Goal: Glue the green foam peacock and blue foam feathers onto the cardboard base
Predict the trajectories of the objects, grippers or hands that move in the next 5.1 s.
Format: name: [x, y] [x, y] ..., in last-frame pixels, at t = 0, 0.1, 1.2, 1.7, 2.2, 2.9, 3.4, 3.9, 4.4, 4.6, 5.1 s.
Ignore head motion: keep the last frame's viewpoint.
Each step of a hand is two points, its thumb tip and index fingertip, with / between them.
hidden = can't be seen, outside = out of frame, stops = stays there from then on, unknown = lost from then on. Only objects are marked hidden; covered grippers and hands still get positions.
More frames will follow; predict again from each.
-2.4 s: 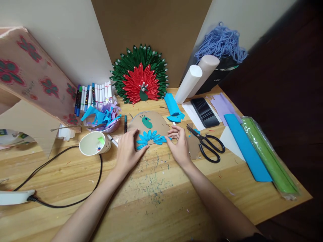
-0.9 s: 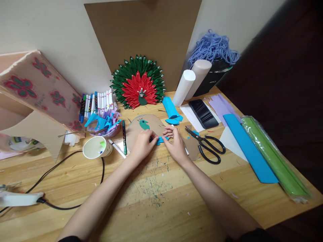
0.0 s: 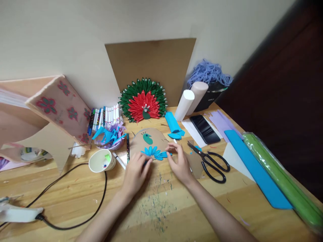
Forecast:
left hand: [151, 161]/[152, 162] [145, 167]/[147, 168] [163, 159]/[165, 157] [159, 160]/[159, 165] [161, 159]/[164, 160] [161, 166]/[162, 169] [149, 156]/[148, 164] [94, 161]/[97, 156] [93, 155]/[97, 150] [124, 166]/[127, 161] [162, 173]/[163, 176]
right hand: [169, 153]/[169, 145] [167, 155]/[168, 147] [173, 162]/[165, 157] [170, 167]/[161, 159] [176, 161]/[168, 158] [176, 169]/[164, 166] [182, 162]/[177, 158] [170, 166]/[167, 164] [167, 164]/[167, 165] [166, 166]/[168, 167] [168, 173]/[166, 173]

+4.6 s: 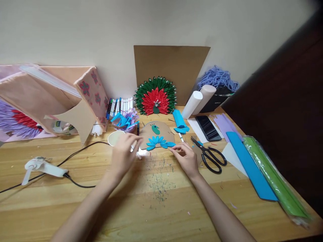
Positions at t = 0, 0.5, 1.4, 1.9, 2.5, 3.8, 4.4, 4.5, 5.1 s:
left hand: [140, 141]/[142, 138] [168, 153]/[169, 156] [166, 141]/[165, 143] [165, 140]/[164, 142] [165, 141]/[164, 142] [165, 142]/[166, 143] [165, 143]/[166, 143] [165, 143]/[166, 143] [164, 139]/[164, 140]
right hand: [172, 149]/[172, 151] [172, 154]/[172, 154] [173, 145]/[170, 144] [168, 143]/[168, 144] [168, 142]/[168, 144] [172, 145]/[171, 144] [172, 146]/[171, 144] [172, 146]/[170, 144] [175, 143]/[172, 143]

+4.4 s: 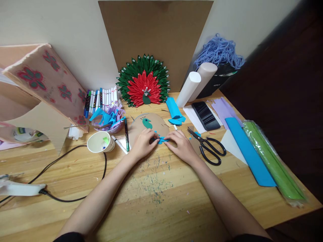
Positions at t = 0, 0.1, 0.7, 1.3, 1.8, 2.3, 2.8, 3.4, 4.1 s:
small blue paper feather piece: [176, 122] [176, 122] [176, 122] [176, 120] [176, 124] [174, 145] [172, 146] [172, 149] [174, 146]
left hand: [158, 140]/[159, 140] [159, 140]/[159, 140] [156, 136]/[157, 137] [160, 137]/[160, 140] [172, 138]/[174, 144] [176, 143]/[175, 145] [175, 145]/[174, 141] [175, 149]/[174, 149] [174, 145]/[173, 145]
right hand: [167, 142]/[164, 140] [166, 142]/[164, 141] [169, 139]/[166, 139] [181, 120]/[178, 121] [183, 128]/[179, 126] [181, 146]/[178, 145] [180, 146]/[177, 145] [181, 148]/[181, 149] [180, 147]/[180, 148]

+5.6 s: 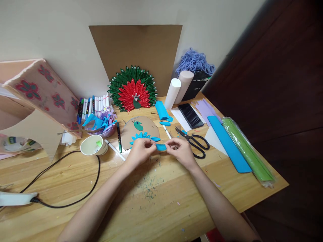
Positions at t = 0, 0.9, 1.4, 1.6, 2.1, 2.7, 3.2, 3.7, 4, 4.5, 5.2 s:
left hand: [156, 145]/[158, 147] [160, 146]/[162, 146] [156, 144]/[158, 146] [157, 142]/[158, 142] [159, 149]/[162, 150] [164, 150]/[164, 153] [161, 145]/[160, 149] [158, 148]/[159, 151] [156, 146]/[157, 149] [154, 142]/[157, 142] [162, 151]/[165, 149]

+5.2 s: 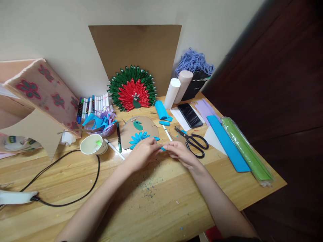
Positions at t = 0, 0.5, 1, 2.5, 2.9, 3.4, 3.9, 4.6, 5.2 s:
left hand: [161, 150]/[164, 148] [160, 147]/[161, 148] [161, 147]/[160, 150] [162, 146]/[163, 151] [161, 143]/[163, 150] [159, 144]/[161, 149] [161, 149]/[167, 146] [159, 146]/[165, 143] [162, 149]/[164, 149]
right hand: [163, 146]/[164, 151] [165, 147]/[163, 142] [166, 146]/[165, 147] [165, 148]/[162, 148] [164, 149]/[160, 147] [164, 146]/[165, 146] [163, 147]/[164, 149] [166, 146]/[164, 144] [166, 147]/[166, 148]

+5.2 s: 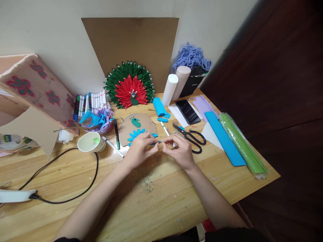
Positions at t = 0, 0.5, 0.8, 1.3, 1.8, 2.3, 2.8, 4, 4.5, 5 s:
small blue paper feather piece: [159, 143] [157, 142] [156, 137] [155, 138] [157, 142] [156, 140] [155, 137] stops
left hand: [160, 145]/[161, 145] [157, 145]/[160, 146] [149, 138]/[151, 140] [154, 137]/[153, 142] [154, 140]/[153, 144] [160, 142]/[156, 145] [156, 135]/[155, 141] [157, 137]/[155, 141] [157, 138]/[155, 142] [157, 139]/[156, 145]
right hand: [164, 143]/[164, 144] [161, 143]/[161, 142] [166, 138]/[166, 140] [160, 142]/[161, 136] [160, 141]/[161, 139] [161, 140]/[163, 138] [161, 143]/[160, 141] stops

